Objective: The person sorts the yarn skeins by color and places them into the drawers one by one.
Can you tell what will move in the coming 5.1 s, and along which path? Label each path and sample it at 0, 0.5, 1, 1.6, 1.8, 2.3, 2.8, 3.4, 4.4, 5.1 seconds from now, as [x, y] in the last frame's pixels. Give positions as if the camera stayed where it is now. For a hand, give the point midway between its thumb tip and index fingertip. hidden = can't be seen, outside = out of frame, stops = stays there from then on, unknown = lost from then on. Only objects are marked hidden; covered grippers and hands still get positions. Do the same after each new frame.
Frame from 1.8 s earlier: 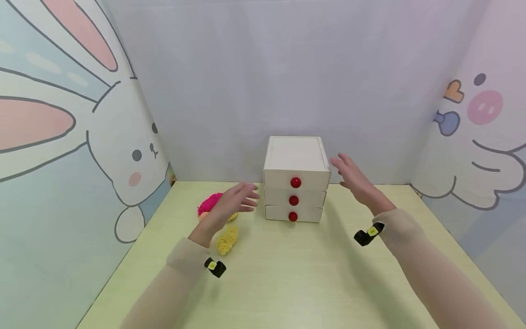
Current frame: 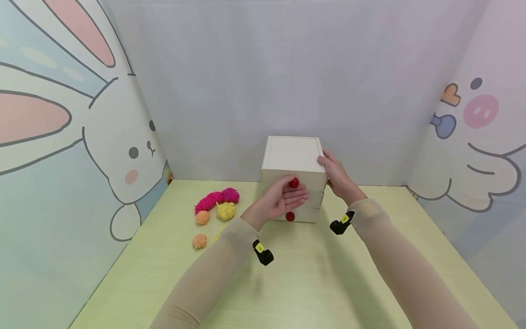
white top drawer with red knob: [293, 180] [294, 180] [294, 182] [294, 187] [294, 188] [294, 191] [295, 193] [296, 198] stops
left hand: [301, 182] [301, 183] [300, 186] [301, 194] [301, 197] [300, 203] [301, 205] [302, 215] [275, 230] [232, 230]

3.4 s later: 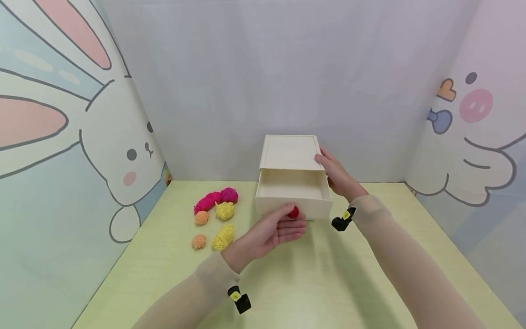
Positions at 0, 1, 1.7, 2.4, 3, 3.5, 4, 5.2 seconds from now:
long yellow yarn skein: [223, 238] [223, 238] [223, 238] [223, 237] [223, 212] [245, 175] [283, 173] [312, 194]
left hand: [300, 213] [274, 228] [231, 229] [230, 241] [229, 215] [251, 179] [289, 177] [319, 199]

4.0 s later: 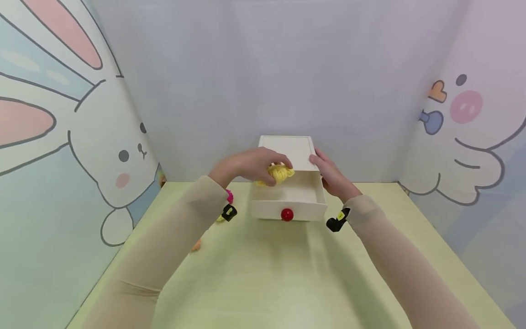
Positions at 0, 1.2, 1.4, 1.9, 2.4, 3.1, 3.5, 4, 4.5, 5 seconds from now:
long yellow yarn skein: [278, 175] [307, 195] [307, 195] [302, 196] stops
left hand: [283, 178] [314, 200] [313, 198] [308, 193] [282, 176] [237, 174] [226, 183] [221, 198] [220, 206] [222, 214]

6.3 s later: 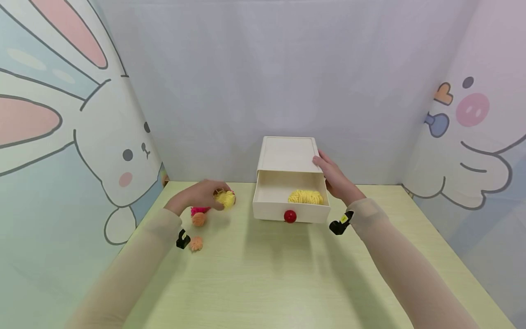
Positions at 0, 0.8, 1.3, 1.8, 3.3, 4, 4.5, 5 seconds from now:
round yellow yarn ball: [226, 198] [250, 175] [271, 177] [278, 190] stops
left hand: [226, 202] [250, 178] [271, 181] [280, 194] [277, 185] [254, 179] [241, 203] [260, 229]

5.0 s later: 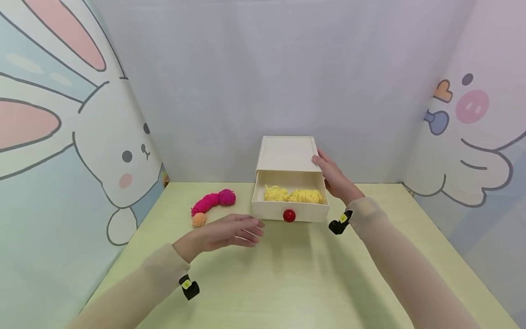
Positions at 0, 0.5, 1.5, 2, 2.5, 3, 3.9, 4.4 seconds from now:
white top drawer with red knob: [290, 203] [290, 203] [289, 201] [289, 194] [290, 185] stops
left hand: [259, 229] [285, 226] [297, 217] [296, 203] [297, 191] [296, 184] [296, 183] [292, 200]

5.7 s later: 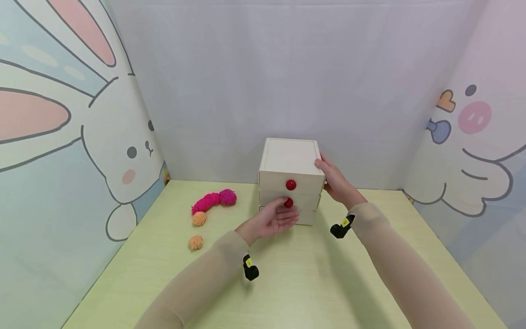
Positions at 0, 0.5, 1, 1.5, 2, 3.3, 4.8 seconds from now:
white middle drawer with red knob: [289, 201] [290, 201] [289, 203] [289, 208] [289, 211] [290, 220] [290, 220]
left hand: [293, 205] [295, 204] [295, 207] [294, 214] [295, 222] [296, 240] [222, 232]

